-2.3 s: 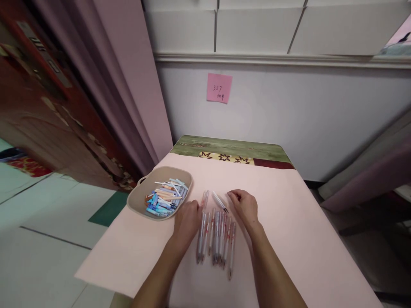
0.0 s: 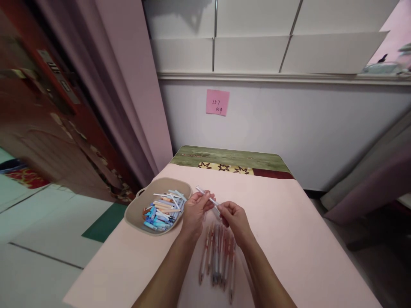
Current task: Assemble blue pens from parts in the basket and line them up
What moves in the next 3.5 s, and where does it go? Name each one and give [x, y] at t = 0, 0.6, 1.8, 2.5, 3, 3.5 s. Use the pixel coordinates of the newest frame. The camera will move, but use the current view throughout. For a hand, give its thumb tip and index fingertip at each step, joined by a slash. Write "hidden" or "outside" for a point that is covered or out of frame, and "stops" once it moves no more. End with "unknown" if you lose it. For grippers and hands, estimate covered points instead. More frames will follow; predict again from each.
clear pen with pink accents: [204, 257] [204, 257] [204, 257] [204, 257] [203, 256] [203, 230]
left hand: [211, 193]/[209, 192] [202, 190]/[199, 189] [204, 204]/[209, 201] [206, 215]/[202, 208] [208, 243]/[204, 252] [205, 226]/[202, 234]
right hand: [219, 205]/[220, 211] [222, 210]/[228, 208] [235, 208]/[238, 215] [220, 210]/[221, 210] [223, 214]/[222, 211] [222, 210]/[222, 207]

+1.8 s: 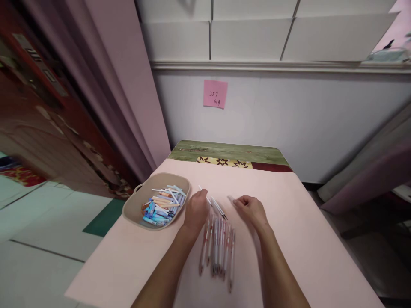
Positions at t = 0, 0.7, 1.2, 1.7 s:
clear pen with pink accents: [204, 248] [204, 248] [202, 250] [201, 225]
left hand: [202, 199]/[207, 196] [204, 210]/[200, 203] [207, 237]/[203, 245] [203, 220]/[200, 228]
right hand: [234, 202]/[236, 208] [219, 205]/[219, 204] [222, 208]/[220, 205] [221, 204]/[220, 201]

